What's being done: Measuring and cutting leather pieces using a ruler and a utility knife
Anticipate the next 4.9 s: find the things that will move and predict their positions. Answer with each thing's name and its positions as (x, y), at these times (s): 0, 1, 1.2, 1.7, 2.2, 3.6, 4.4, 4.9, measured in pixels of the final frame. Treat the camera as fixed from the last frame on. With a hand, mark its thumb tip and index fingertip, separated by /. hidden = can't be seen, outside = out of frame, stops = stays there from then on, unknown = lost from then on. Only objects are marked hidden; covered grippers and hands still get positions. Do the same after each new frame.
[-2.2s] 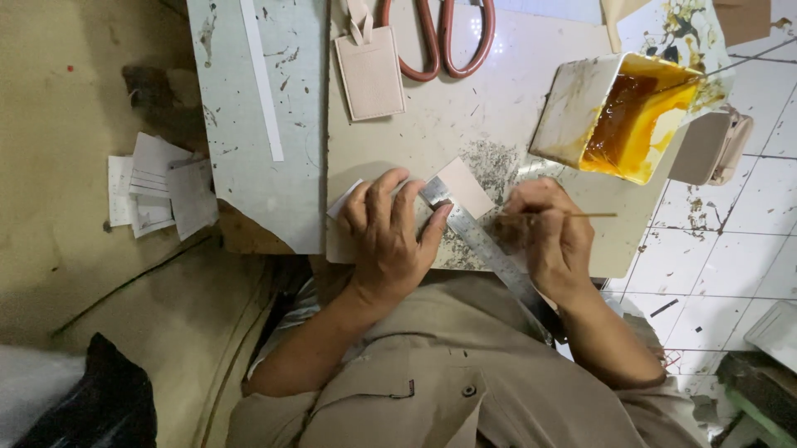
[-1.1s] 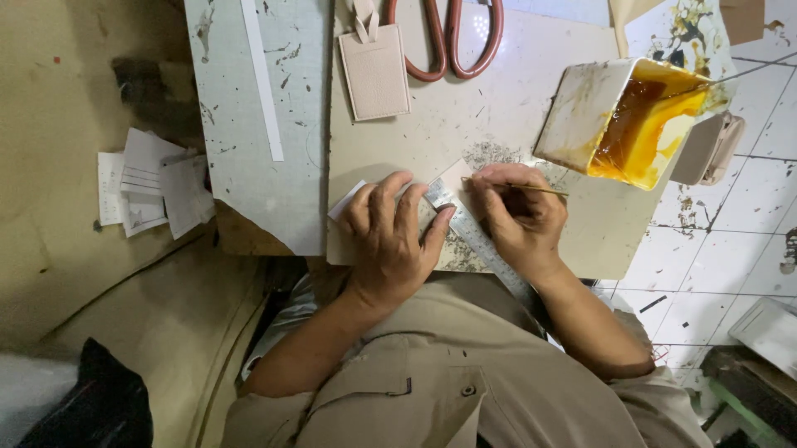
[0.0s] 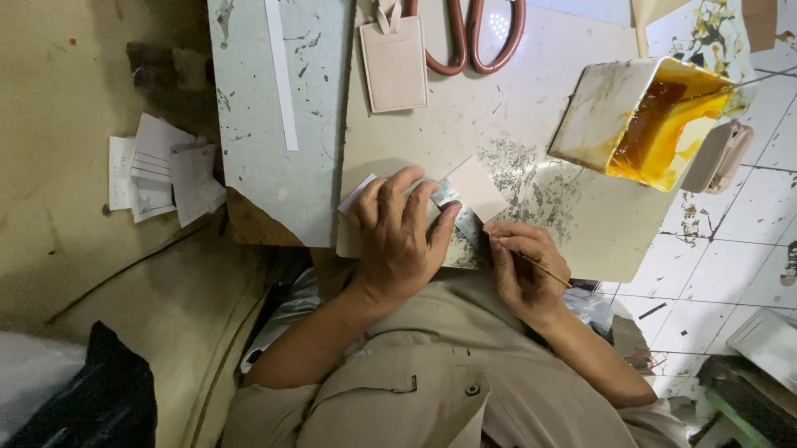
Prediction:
steel ruler: (497, 258) (497, 261) (498, 261) (500, 263) (504, 271) (536, 249) (501, 265) (501, 262)
beige leather rectangle: (468, 194) (462, 187) (464, 186) (465, 186) (467, 199) (481, 212) (465, 197) (465, 194)
thin brass marking pen: (529, 259) (508, 195) (507, 196) (506, 199) (560, 270) hidden hidden (526, 332)
left hand: (457, 205)/(434, 187) (452, 205)/(433, 187) (454, 205)/(433, 187) (454, 207)/(436, 187) (455, 209)/(433, 192) (475, 214)/(458, 188) (470, 212)/(450, 176) (469, 205)/(451, 178)
right hand: (489, 238)/(498, 242) (471, 195)/(475, 188) (468, 195)/(472, 189) (471, 192)/(473, 194) (578, 267)/(550, 254) (544, 306)/(561, 276) (512, 307)/(522, 283) (514, 304)/(521, 280)

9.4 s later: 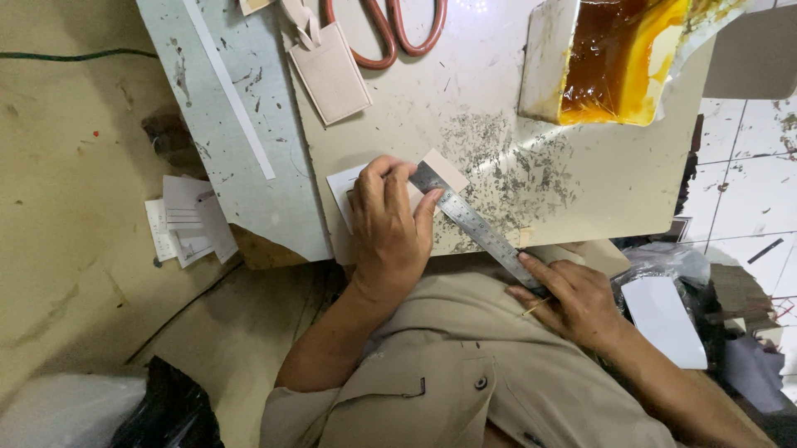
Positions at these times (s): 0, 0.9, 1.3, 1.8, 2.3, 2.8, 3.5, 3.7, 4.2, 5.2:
steel ruler: (489, 240) (496, 252) stops
thin brass marking pen: (533, 309) (592, 241) (528, 191) (525, 189) (519, 191) (514, 192) stops
left hand: (441, 189)/(414, 168) (435, 192)/(409, 169) (439, 193)/(409, 173) (440, 193)/(410, 173) (438, 194)/(410, 173) (437, 193)/(410, 173) (439, 195)/(411, 175) (438, 195)/(414, 173) (441, 199)/(424, 178) (453, 209)/(421, 180)
right hand: (516, 287)/(518, 256) (643, 250)/(561, 235) (483, 201)/(494, 197) (481, 195)/(492, 190) (480, 194)/(488, 189) (480, 196)/(487, 188) (475, 198)/(481, 192) stops

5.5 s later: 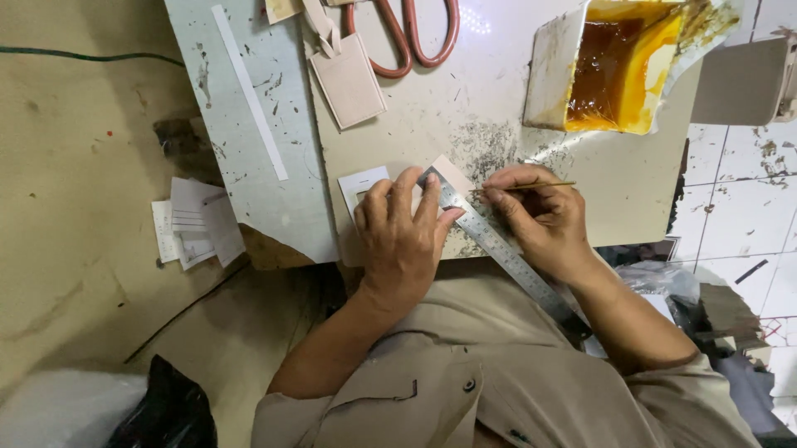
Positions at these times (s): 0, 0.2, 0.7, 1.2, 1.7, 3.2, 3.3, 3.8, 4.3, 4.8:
beige leather rectangle: (442, 183) (442, 182) (440, 177) (437, 169) (437, 168) (437, 168) (438, 168) (439, 168) (438, 167) (441, 172)
thin brass marking pen: (523, 187) (515, 180) (496, 163) (484, 158) (484, 159) (484, 162) (484, 163) (479, 170) (477, 169) (489, 179)
right hand: (487, 191)/(493, 185) (480, 187)/(485, 182) (466, 172)/(471, 164) (455, 168)/(458, 161) (453, 169)/(455, 163) (454, 169)/(454, 163) (454, 169)/(454, 163) (450, 168)/(451, 170) (448, 167)/(447, 169) (454, 176)/(455, 181)

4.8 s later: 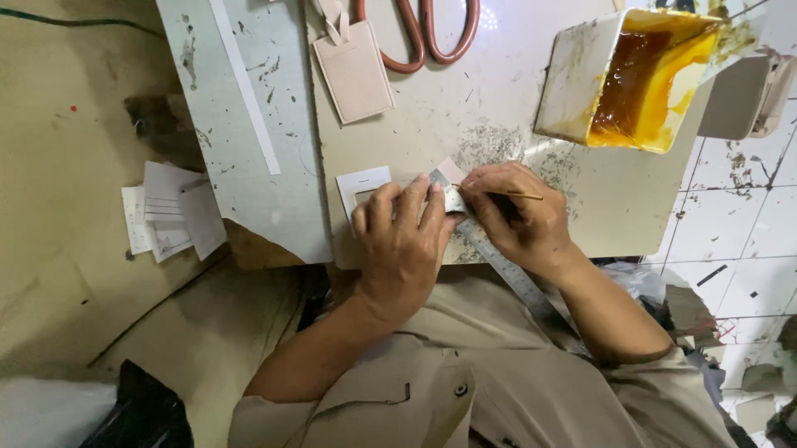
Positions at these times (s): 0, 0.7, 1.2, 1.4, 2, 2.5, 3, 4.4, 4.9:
thin brass marking pen: (501, 192) (509, 204) (524, 211) (525, 210) (524, 211) (524, 211) (523, 210) (516, 206) (509, 202)
right hand: (464, 185)/(465, 191) (475, 196)/(475, 200) (488, 208)/(493, 205) (487, 208)/(493, 207) (488, 210)/(493, 209) (487, 209)/(492, 209) (486, 208)/(492, 206) (484, 203)/(487, 201) (478, 199)/(477, 198)

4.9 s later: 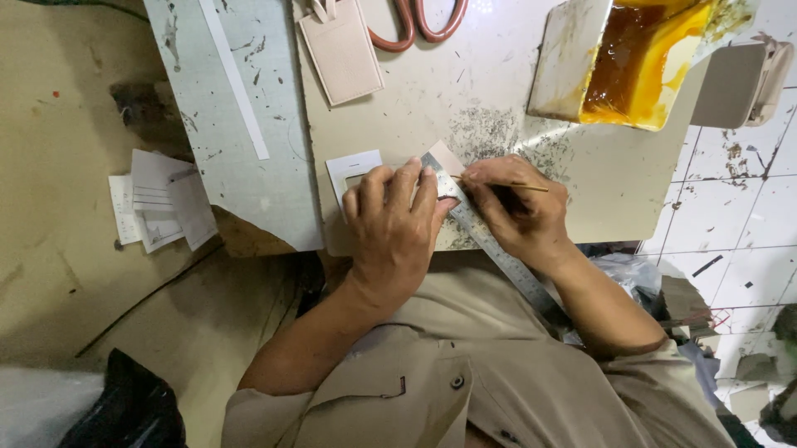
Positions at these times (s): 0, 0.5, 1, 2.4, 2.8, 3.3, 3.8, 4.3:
steel ruler: (494, 249) (494, 249) (494, 248) (490, 245) (512, 218) stops
beige leather rectangle: (440, 169) (439, 169) (439, 169) (437, 175) (438, 180) (436, 206) (427, 187) (427, 190)
thin brass marking pen: (501, 183) (501, 184) (506, 188) (515, 224) (516, 225) (509, 194) (525, 159) (524, 149)
left hand: (452, 202)/(429, 173) (451, 200)/(429, 173) (453, 200)/(428, 172) (457, 204)/(425, 169) (448, 207)/(412, 168) (429, 204)/(419, 200) (411, 197)/(398, 180) (413, 195)/(401, 175)
right hand: (469, 180)/(469, 179) (472, 181)/(471, 182) (473, 185)/(475, 184) (505, 223)/(496, 211) (497, 205)/(507, 184) (499, 178)/(509, 154) (529, 160)/(524, 144) (533, 168)/(525, 140)

